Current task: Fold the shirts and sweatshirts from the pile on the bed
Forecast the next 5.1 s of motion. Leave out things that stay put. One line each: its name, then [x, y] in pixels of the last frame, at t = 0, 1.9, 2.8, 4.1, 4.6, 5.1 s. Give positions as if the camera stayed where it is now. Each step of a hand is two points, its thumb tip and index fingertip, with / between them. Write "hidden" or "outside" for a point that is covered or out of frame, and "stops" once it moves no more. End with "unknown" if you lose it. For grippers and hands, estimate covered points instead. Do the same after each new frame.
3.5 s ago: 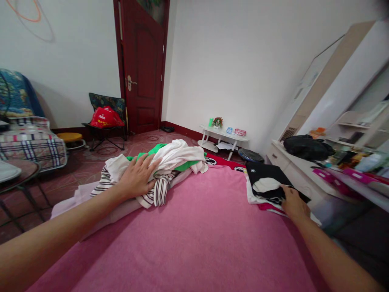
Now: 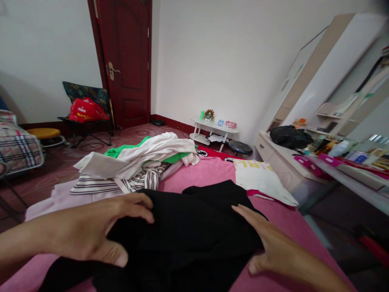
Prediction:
black sweatshirt: [185, 235] [166, 154] [143, 148] stops
left hand: [133, 248]/[149, 217] [145, 151]/[152, 142] [208, 189]/[212, 175] [209, 186]/[209, 172] [212, 190]/[210, 178] [212, 190]/[209, 179]
right hand: [252, 255]/[235, 208] [218, 148]/[215, 144] [218, 194]/[215, 187] [218, 193]/[215, 188] [243, 178]/[245, 173] [262, 182]/[272, 182]

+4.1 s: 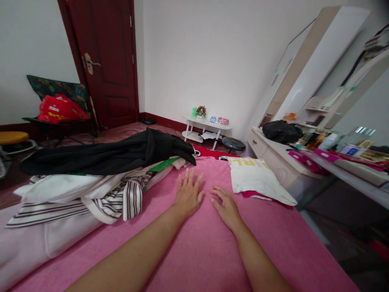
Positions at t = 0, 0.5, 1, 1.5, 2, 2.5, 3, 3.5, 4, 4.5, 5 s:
white shirt with yellow letters: [258, 178] [258, 178] [258, 178] [258, 178] [258, 178] [258, 178] [258, 178] [258, 178] [255, 178] [251, 174] [161, 282]
left hand: [203, 192]/[202, 176] [207, 196]/[203, 182] [207, 195]/[203, 183] [206, 195]/[203, 183] [206, 195]/[203, 183] [205, 195]/[206, 179] [205, 186]/[199, 169] [200, 182]/[201, 168] [184, 168]/[192, 182] [185, 167]/[192, 176] [194, 184]/[193, 180]
right hand: [213, 198]/[210, 192] [239, 179]/[241, 173] [259, 181]/[269, 181] [260, 184]/[266, 182] [261, 184]/[266, 182] [260, 184]/[268, 183] [259, 184]/[267, 183] [259, 184]/[268, 184] [262, 184]/[266, 186] [253, 184]/[254, 186] [187, 237]/[181, 219]

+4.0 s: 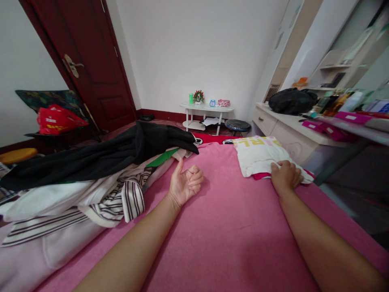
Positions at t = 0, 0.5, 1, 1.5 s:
white shirt with yellow letters: [266, 157] [261, 154] [165, 284] [198, 263]
left hand: [183, 159]/[193, 172] [183, 157]/[193, 166] [197, 174]/[196, 170] [194, 224]/[200, 221]
right hand: [274, 163]/[278, 164] [264, 164]/[265, 166] [192, 236]/[182, 216] [238, 181]/[244, 180]

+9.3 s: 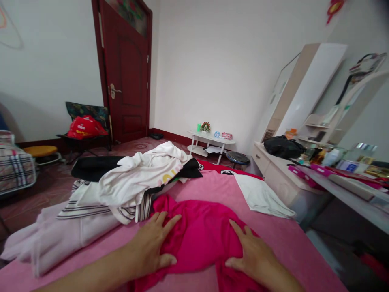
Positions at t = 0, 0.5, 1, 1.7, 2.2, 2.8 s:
magenta shirt: [199, 237] [175, 157] [156, 159] [153, 160] stops
plain white shirt: [261, 195] [261, 195] [261, 195] [183, 258] [185, 257] [233, 237]
left hand: [170, 258]/[177, 217] [144, 149]/[150, 139] [156, 166]/[153, 158] [175, 235]/[178, 226] [176, 219]/[176, 217] [244, 260]/[247, 240]
right hand: [232, 257]/[230, 222] [219, 162]/[215, 158] [266, 202]/[267, 203] [203, 225]/[202, 208] [219, 215]/[223, 217] [271, 214]/[269, 214]

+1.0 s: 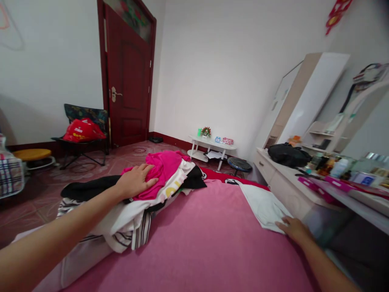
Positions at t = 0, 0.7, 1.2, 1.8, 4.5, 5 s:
plain white shirt: [266, 208] outside outside [245, 266] outside outside
left hand: [157, 179]/[154, 169] [181, 272]/[183, 257] [183, 252]/[182, 248] outside/[270, 278] outside/[246, 263] outside/[246, 264]
right hand: [279, 221]/[280, 222] [214, 255]/[212, 232] [231, 240]/[235, 242] [289, 238]/[285, 237] unknown

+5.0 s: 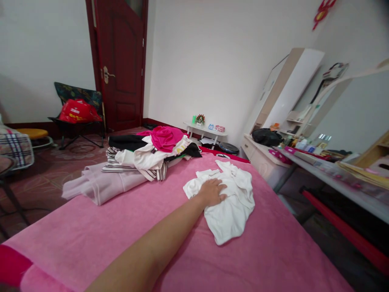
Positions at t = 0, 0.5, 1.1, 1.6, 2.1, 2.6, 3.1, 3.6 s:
plain white shirt: [226, 199] [226, 199] [221, 202] [221, 180] [226, 172] [229, 174] [220, 181] [209, 190]
left hand: [228, 196]/[227, 186] [228, 196]/[227, 186] [212, 178]/[210, 174] [206, 159]/[199, 158] [205, 161]/[204, 160] [200, 164]/[199, 165] unknown

